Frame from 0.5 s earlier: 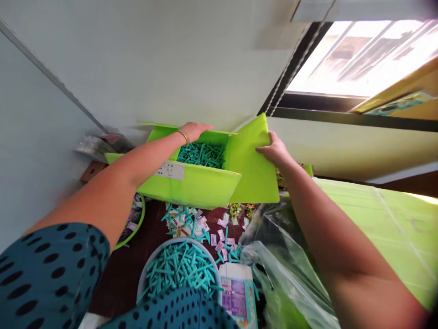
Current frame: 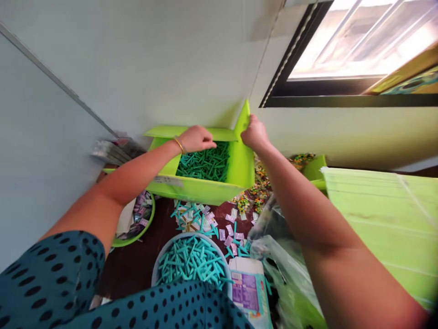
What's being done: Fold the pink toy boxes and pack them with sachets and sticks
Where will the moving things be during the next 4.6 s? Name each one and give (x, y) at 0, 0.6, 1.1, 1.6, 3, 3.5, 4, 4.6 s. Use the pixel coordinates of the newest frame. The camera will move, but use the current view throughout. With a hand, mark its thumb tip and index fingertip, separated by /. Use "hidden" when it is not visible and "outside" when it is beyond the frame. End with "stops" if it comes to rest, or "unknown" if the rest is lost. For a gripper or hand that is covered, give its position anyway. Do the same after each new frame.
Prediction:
lime green cardboard box of teal sticks: (202, 166) (186, 182) (188, 169) (190, 166) (175, 166) (175, 164) (180, 156) (187, 158)
left hand: (215, 145)/(206, 148) (181, 189)/(181, 189) (186, 179)/(171, 179) (191, 158)/(184, 158) (162, 171)/(171, 172) (148, 171)/(148, 172) (123, 166)/(135, 144) (175, 183)/(178, 170)
right hand: (236, 128)/(246, 116) (190, 164)/(193, 150) (207, 161)/(203, 151) (226, 142)/(216, 141) (120, 180)/(135, 182) (119, 176)/(136, 184) (137, 154)/(152, 157) (197, 140)/(204, 131)

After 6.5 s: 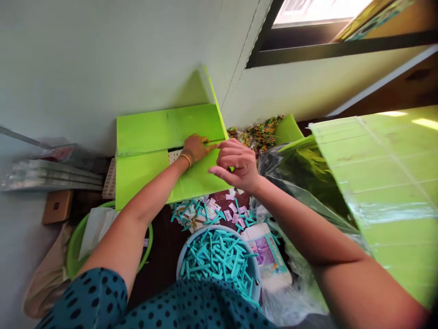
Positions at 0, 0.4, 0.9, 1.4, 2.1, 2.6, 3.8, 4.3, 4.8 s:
lime green cardboard box of teal sticks: (171, 154) (180, 150) (190, 144) (185, 144) (189, 149) (183, 156) (184, 190) stops
pale blue basin of teal sticks: (218, 267) (218, 267) (218, 267) (218, 267) (218, 267) (218, 267) (221, 264) (227, 273) (221, 288)
left hand: (215, 145)/(208, 146) (224, 145)/(220, 141) (229, 147)/(224, 149) (236, 152)/(235, 147) (235, 154)/(242, 143) (184, 127)/(183, 131) outside/(216, 327) outside outside
right hand: (205, 177)/(218, 179) (252, 140)/(241, 158) (218, 100)/(216, 115) (198, 101)/(197, 106) (186, 107)/(193, 106) (212, 99)/(206, 94) unknown

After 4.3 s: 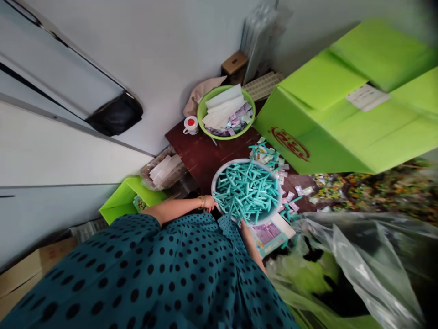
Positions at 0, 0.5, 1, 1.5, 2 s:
pale blue basin of teal sticks: (247, 192) (246, 185) (246, 185) (253, 185) (252, 189)
left hand: (219, 205)/(213, 209) (190, 161)/(188, 162) (203, 181)/(201, 181) (220, 195)/(225, 198) (246, 185)/(263, 179)

